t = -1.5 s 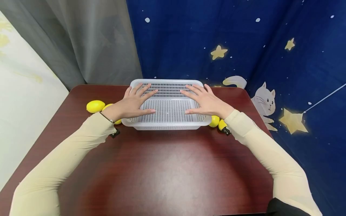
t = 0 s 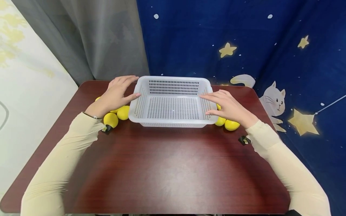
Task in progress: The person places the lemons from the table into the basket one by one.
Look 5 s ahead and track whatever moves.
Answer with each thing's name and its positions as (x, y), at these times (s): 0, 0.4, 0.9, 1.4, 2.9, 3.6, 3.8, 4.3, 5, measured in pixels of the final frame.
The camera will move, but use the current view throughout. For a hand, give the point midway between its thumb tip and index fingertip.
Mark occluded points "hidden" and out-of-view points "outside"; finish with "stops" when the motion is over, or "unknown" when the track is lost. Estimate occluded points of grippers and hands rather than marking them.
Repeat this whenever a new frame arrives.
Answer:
yellow lemon: (124, 112) (124, 112) (124, 112) (124, 112) (125, 112) (125, 110) (125, 109) (124, 105) (121, 91)
left hand: (135, 86) (127, 87) (120, 90) (121, 97) (124, 113) (124, 111) (124, 109) (121, 106) (118, 92)
right hand: (200, 106) (205, 111) (207, 121) (209, 123) unknown

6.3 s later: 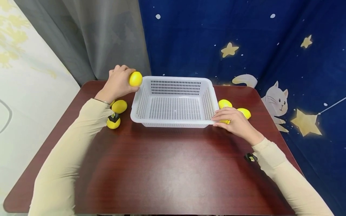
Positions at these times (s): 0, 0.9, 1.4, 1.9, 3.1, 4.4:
yellow lemon: (136, 79) (155, 73) (165, 75) (180, 78) (192, 87) (194, 92)
left hand: (134, 79) (153, 73) (164, 75) (179, 79) (189, 88) (192, 94)

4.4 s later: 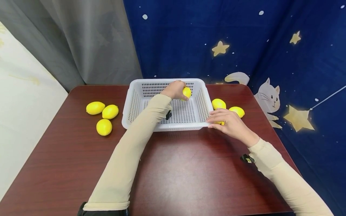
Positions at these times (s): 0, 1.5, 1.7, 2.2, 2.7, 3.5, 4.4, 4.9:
left hand: (184, 95) (187, 100) (187, 100) (187, 100) (185, 92) (174, 82) (142, 78) (122, 83)

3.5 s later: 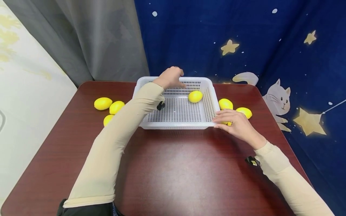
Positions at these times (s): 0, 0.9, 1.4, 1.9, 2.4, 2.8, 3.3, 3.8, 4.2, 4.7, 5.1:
left hand: (181, 81) (149, 75) (130, 81) (118, 88) (115, 97) (116, 104) stops

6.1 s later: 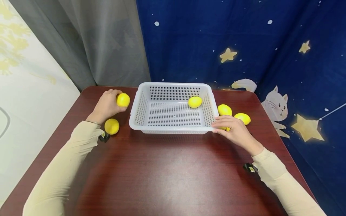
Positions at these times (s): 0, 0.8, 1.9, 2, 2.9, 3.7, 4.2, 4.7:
yellow lemon: (123, 100) (128, 91) (146, 81) (148, 81) (161, 81) (172, 88) (178, 92) (179, 97)
left hand: (119, 100) (125, 90) (143, 81) (145, 81) (159, 81) (169, 88) (175, 93) (177, 99)

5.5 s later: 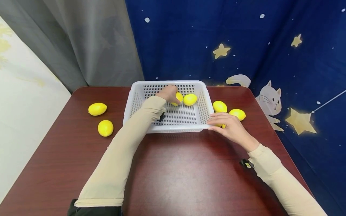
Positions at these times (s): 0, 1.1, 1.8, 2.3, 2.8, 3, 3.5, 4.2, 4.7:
left hand: (175, 100) (178, 102) (179, 102) (178, 93) (171, 83) (167, 77) (148, 73) (126, 81) (115, 90)

